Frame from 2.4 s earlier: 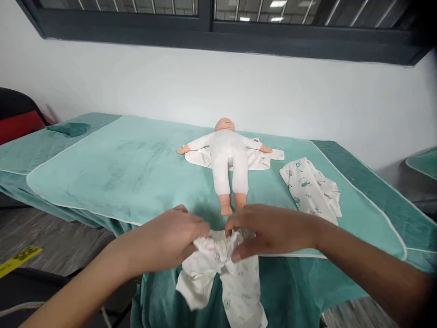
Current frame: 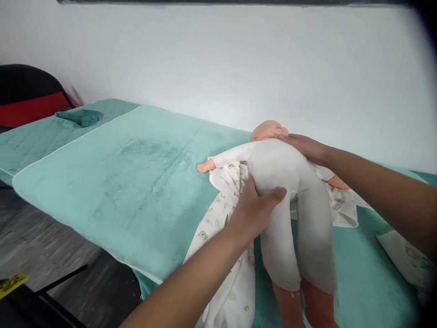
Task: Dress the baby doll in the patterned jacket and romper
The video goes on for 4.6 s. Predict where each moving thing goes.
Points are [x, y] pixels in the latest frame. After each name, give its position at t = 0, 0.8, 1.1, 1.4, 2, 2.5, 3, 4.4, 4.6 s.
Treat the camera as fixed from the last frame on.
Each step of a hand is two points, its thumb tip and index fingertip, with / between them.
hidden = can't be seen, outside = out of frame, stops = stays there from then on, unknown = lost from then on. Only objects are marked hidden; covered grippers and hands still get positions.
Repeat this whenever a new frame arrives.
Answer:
baby doll: [283, 178] [193, 144] [199, 142] stops
pastel-print baby pants: [220, 228] [220, 228] [214, 253] [217, 254] [248, 282] outside hidden outside [296, 307]
pastel-print baby jacket: [338, 205] [338, 205] [280, 191] [286, 199] [383, 235] outside hidden hidden hidden
left hand: [285, 186]/[272, 175] [179, 145]/[182, 146] [212, 175]/[218, 169] [237, 190]/[236, 185] [291, 160]/[300, 149] outside unknown

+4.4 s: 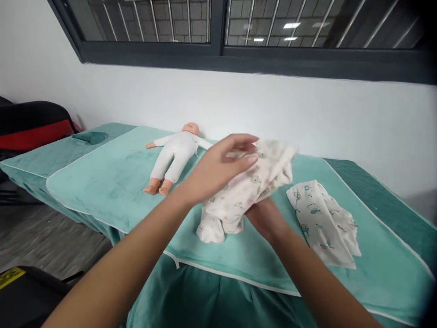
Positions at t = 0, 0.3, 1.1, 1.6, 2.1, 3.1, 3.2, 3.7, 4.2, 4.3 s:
pastel-print baby pants: [236, 196] [217, 211] hidden hidden hidden hidden hidden hidden hidden hidden
pastel-print baby jacket: [266, 169] [226, 200] hidden hidden hidden hidden hidden hidden hidden hidden
teal-patterned baby jacket: [318, 219] [318, 219] [318, 219] [318, 219] [318, 212] [273, 202] [273, 203] [269, 204] [267, 209] [267, 209]
teal-patterned romper pants: [345, 230] [345, 230] [345, 230] [345, 230] [340, 214] [306, 213] [308, 211] [300, 215] [375, 220] [363, 224]
left hand: [249, 160]/[248, 139] [206, 217]/[195, 188] unknown

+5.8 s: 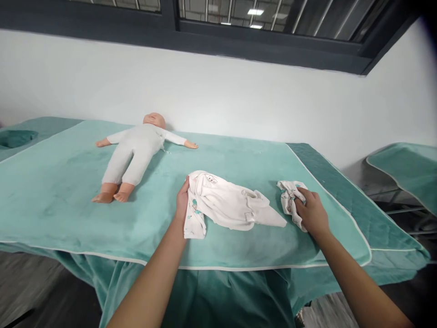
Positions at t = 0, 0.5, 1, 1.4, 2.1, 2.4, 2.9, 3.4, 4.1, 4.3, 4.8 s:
teal-patterned baby jacket: [225, 201] [206, 197] [205, 200] [207, 201] [220, 195] [209, 200] [211, 201] [210, 200] [210, 181] stops
teal-patterned romper pants: [292, 200] [275, 198] [286, 202] stops
left hand: [193, 176]/[201, 177] [173, 169]/[177, 167] [174, 176]/[181, 177] [188, 190]/[189, 181] [160, 160]/[176, 151] [175, 156]/[192, 149] [154, 172]/[152, 167] [191, 174]/[195, 166] [200, 159]/[192, 151] [202, 159]/[193, 153] [203, 164]/[194, 159]
right hand: [296, 197]/[296, 189] [278, 194]/[277, 186] [223, 190]/[223, 182] [217, 175]/[222, 178] [258, 155]/[247, 148] [236, 164]/[241, 170] [263, 171]/[262, 168] [222, 169]/[220, 163] [212, 163]/[220, 154] [214, 162]/[221, 156] [212, 167]/[219, 160]

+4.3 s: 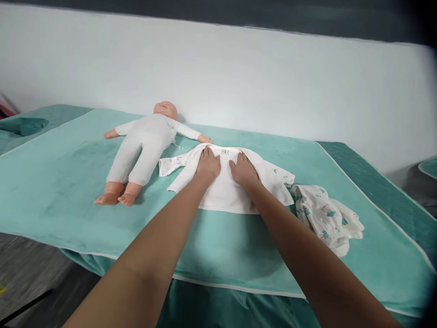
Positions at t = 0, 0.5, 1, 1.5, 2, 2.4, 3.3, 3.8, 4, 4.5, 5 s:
left hand: [218, 156]/[208, 148] [220, 162]/[209, 155] [220, 177]/[210, 166] [217, 188]/[211, 175] [217, 188]/[211, 176] [217, 188]/[213, 177] [217, 188]/[214, 178] [213, 189]/[215, 183] [211, 191]/[215, 186] [207, 190]/[212, 184] [209, 190]/[214, 187]
right hand: [232, 161]/[240, 153] [231, 166]/[238, 158] [228, 182]/[236, 170] [230, 206]/[234, 188] [292, 174]/[294, 170] [289, 175]/[294, 174] [296, 174]/[297, 166] [227, 176]/[227, 163] [215, 171]/[220, 160] [228, 167]/[236, 159] [230, 170]/[238, 161]

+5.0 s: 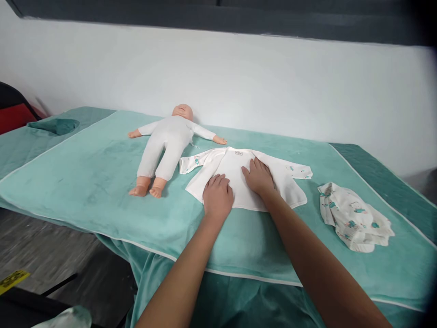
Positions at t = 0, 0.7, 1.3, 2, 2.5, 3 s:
left hand: [227, 185]/[231, 182] [228, 185]/[232, 182] [222, 212]/[221, 196] [217, 214]/[216, 207] [216, 212]/[212, 204] [215, 211]/[211, 205]
right hand: [244, 167]/[252, 160] [239, 178]/[245, 167] [234, 218]/[239, 197] [234, 228]/[239, 206] [237, 229]/[240, 209] [272, 214]/[276, 213]

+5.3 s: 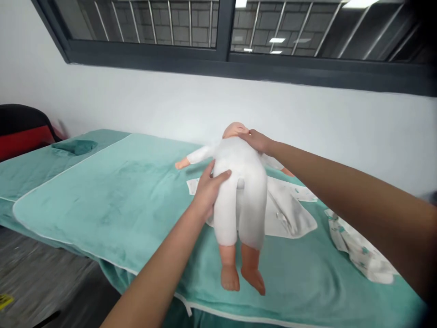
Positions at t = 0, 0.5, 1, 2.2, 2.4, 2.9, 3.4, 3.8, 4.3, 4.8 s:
baby doll: [239, 178] [258, 195] [261, 201] [268, 203] [267, 202] [276, 197] stops
teal-patterned baby jacket: [280, 206] [280, 206] [280, 206] [230, 207] [232, 210] [230, 204] [236, 180] [242, 192] [242, 185] [235, 195]
right hand: [236, 133]/[242, 137] [257, 160]/[262, 159] [220, 179]/[221, 176] [234, 178]/[236, 177] [236, 177]/[234, 175] [293, 181]/[290, 179] [277, 185]/[275, 176] [275, 187]/[271, 177] stops

